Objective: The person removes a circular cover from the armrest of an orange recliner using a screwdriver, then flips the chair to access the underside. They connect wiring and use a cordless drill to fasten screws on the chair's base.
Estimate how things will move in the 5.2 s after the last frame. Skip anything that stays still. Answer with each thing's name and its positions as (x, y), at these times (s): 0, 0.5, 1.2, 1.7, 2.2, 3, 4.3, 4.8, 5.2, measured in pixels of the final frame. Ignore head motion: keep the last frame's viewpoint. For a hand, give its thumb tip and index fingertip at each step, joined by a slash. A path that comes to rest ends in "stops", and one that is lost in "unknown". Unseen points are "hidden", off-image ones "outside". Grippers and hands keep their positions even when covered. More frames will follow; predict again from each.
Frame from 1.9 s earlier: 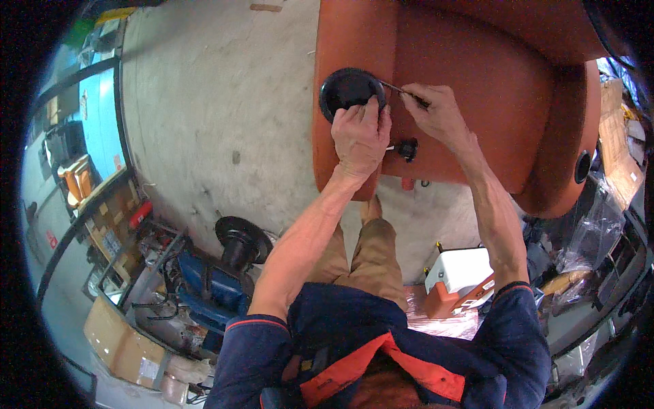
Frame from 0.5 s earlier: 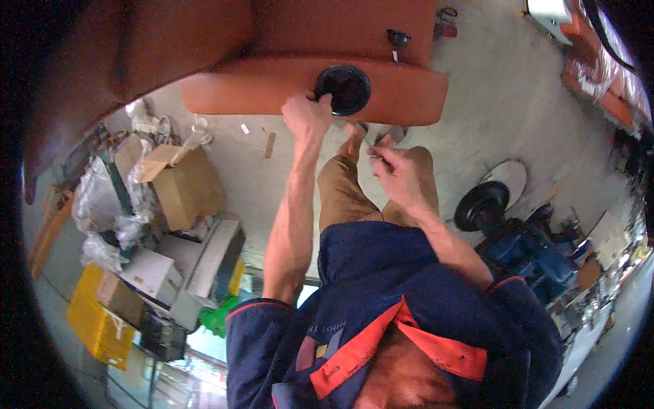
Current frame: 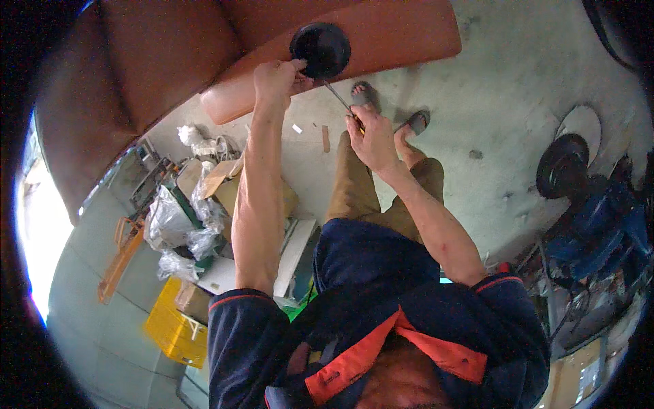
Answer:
yellow and black screwdriver: (347, 108) (336, 109) (334, 103) (329, 96) (333, 93) (350, 95) (358, 91) (355, 85) (356, 85)
left hand: (302, 60)/(301, 67) (307, 59)/(303, 63) (307, 56)/(304, 61) (309, 55)/(304, 61) (307, 55)/(302, 60) (306, 57)/(296, 60) (336, 73)/(333, 61) stops
right hand: (349, 119)/(351, 112) (333, 111)/(336, 112) (330, 106)/(327, 115) (324, 97)/(320, 106) (331, 92)/(327, 99) (346, 97)/(345, 107) (355, 92)/(358, 96) (352, 87)/(352, 96) (353, 86)/(353, 96)

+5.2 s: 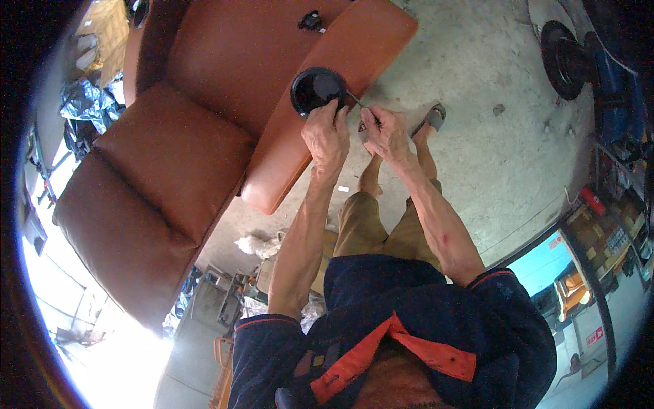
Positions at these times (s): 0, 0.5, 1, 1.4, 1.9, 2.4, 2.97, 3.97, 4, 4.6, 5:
black round cup holder: (318, 92) (317, 92) (318, 93) (318, 93) (323, 93) (319, 96) (328, 99) (325, 97) (326, 97) (449, 115) (527, 210)
yellow and black screwdriver: (365, 109) (365, 107) (365, 109) (364, 108) (369, 100) (326, 65) (337, 62) (336, 63) (337, 63) (486, 110) (556, 51)
left hand: (343, 111)/(336, 103) (344, 110)/(336, 102) (344, 110)/(336, 102) (331, 105)/(316, 94) (297, 92)/(289, 82) (297, 95)/(296, 86) (314, 96)/(309, 90) (313, 101)/(306, 97) (314, 102)/(307, 98) (326, 140)/(326, 131) (362, 125)/(341, 110)
right hand: (363, 111)/(369, 120) (364, 109)/(369, 116) (362, 111)/(366, 115) (364, 110)/(369, 118) (366, 103)/(374, 112) (335, 87)/(345, 78) (344, 89)/(357, 77) (346, 86)/(356, 74) (347, 87)/(356, 74) (470, 120)/(475, 118) (529, 219)/(528, 223)

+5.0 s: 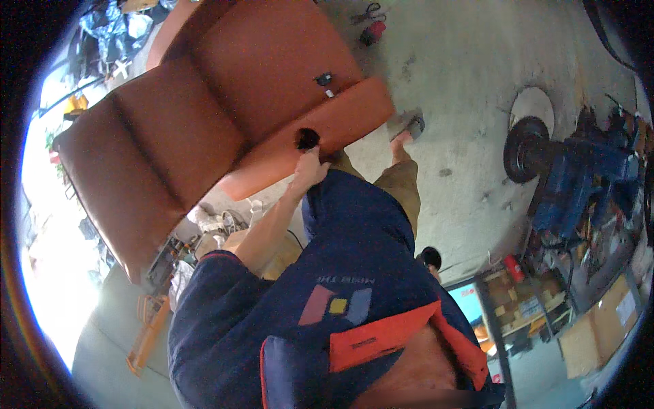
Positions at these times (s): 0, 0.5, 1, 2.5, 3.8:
black round cup holder: (430, 258) (539, 131) outside hidden hidden
yellow and black screwdriver: (486, 164) (548, 142) outside hidden outside
left hand: (326, 166)/(316, 149) (355, 162)/(343, 166) (402, 25)/(399, 28) (526, 23)/(525, 36) (516, 3)/(517, 15)
right hand: (431, 265)/(430, 268) (533, 141)/(531, 147) outside unknown

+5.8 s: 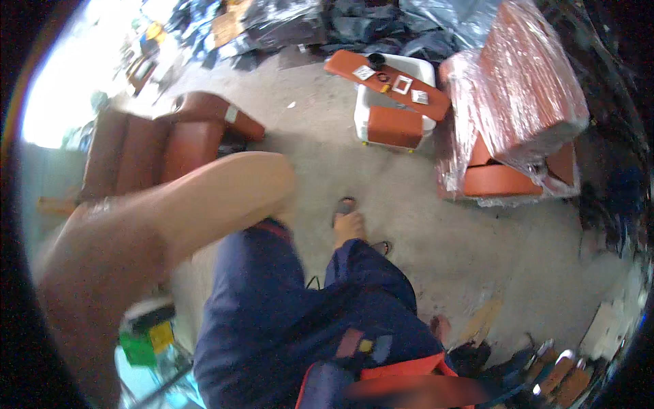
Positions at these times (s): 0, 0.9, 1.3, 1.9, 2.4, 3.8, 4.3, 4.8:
right hand: (442, 313)/(437, 316) (533, 300)/(531, 302) (557, 282)/(555, 284) (546, 274)/(544, 275) (521, 239)/(520, 240) (254, 229)/(258, 228) (149, 246)/(152, 243) (139, 231)/(143, 229)

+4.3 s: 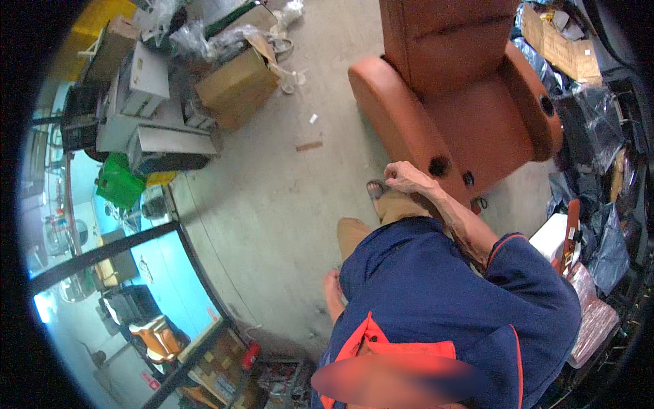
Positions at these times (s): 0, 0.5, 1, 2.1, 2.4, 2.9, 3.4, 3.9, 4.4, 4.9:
left hand: (333, 269)/(334, 267) (258, 175)/(262, 179) (245, 45)/(247, 48) outside (355, 36)/(362, 42) (362, 69)/(368, 72) (364, 72)/(368, 76) (366, 71)/(368, 74) (366, 70)/(369, 75) (358, 70)/(361, 69)
right hand: (391, 182)/(389, 177) (354, 111)/(358, 113) (320, 63)/(323, 69) (320, 32)/(320, 34) (347, 71)/(349, 79) (356, 78)/(355, 79) (360, 79)/(358, 82) (357, 80)/(356, 81) (360, 77)/(357, 83) (354, 76)/(353, 76)

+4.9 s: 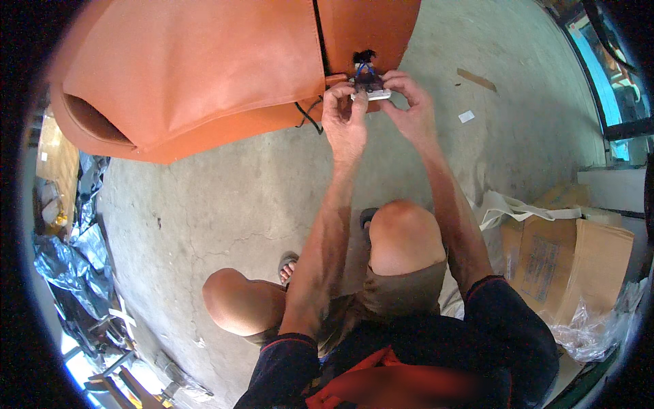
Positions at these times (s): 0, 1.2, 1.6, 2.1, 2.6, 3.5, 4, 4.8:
white power socket panel: (370, 91) (390, 85) (374, 84) stops
orange recliner flap with white lining: (225, 59) (225, 59) (229, 73) (188, 73) (191, 70) (167, 62) (194, 80) (162, 80)
left hand: (363, 94)/(353, 93) (378, 109)/(378, 90) (291, 107)/(284, 112) (153, 83)/(163, 78) (172, 89)/(176, 80) (161, 68)/(194, 62) (184, 81)/(159, 87) (118, 70)/(118, 63)
right hand: (379, 99)/(386, 85) (409, 91)/(401, 78) (407, 78)/(403, 70) (343, 154)/(331, 140) (323, 111)/(311, 87) (332, 122)/(332, 111) (335, 124)/(332, 111) (312, 109)/(306, 77)

